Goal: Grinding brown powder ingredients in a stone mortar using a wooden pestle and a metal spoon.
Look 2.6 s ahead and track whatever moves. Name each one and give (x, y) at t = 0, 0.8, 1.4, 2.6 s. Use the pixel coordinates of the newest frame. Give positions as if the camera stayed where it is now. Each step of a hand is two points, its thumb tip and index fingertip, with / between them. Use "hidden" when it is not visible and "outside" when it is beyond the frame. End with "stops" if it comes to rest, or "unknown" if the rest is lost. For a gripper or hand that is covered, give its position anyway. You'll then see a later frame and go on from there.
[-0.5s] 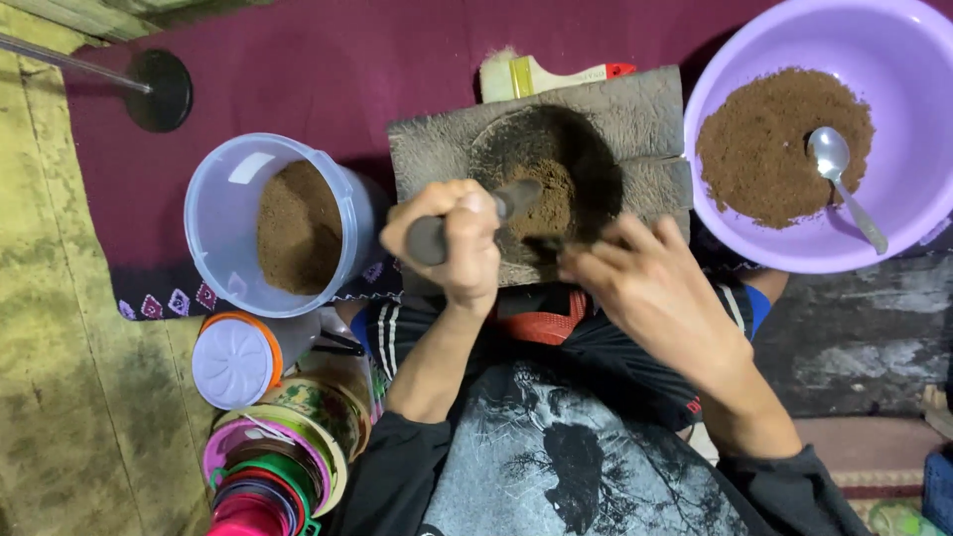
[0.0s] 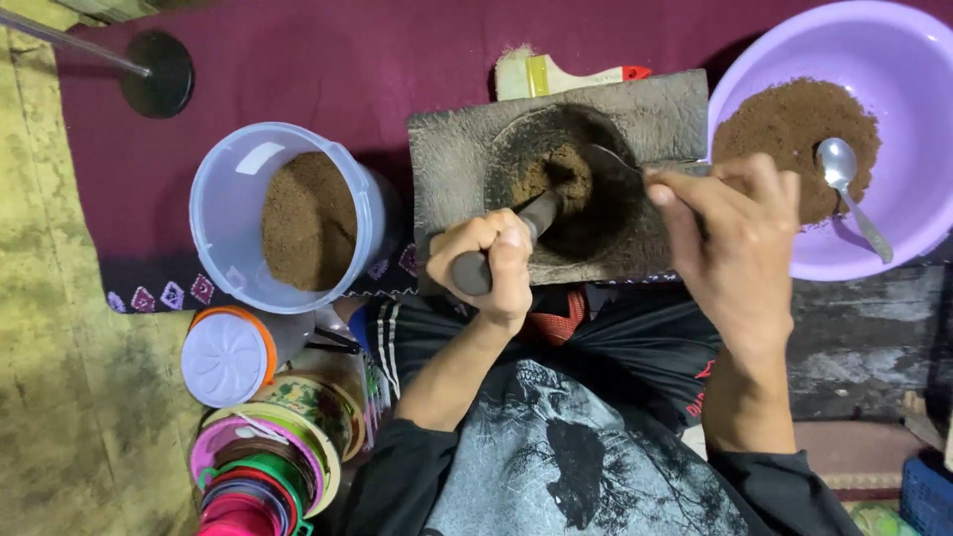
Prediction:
dark wooden pestle: (514, 238) (505, 222) (450, 254) (432, 243)
metal spoon: (640, 173) (638, 245) (591, 191) (600, 189)
left hand: (514, 230)/(498, 265) (514, 203)/(499, 256) (396, 286)/(400, 318) (376, 297)/(384, 324)
right hand: (656, 185)/(655, 179) (631, 259)/(624, 260) (603, 198)/(602, 199) (607, 206)/(608, 207)

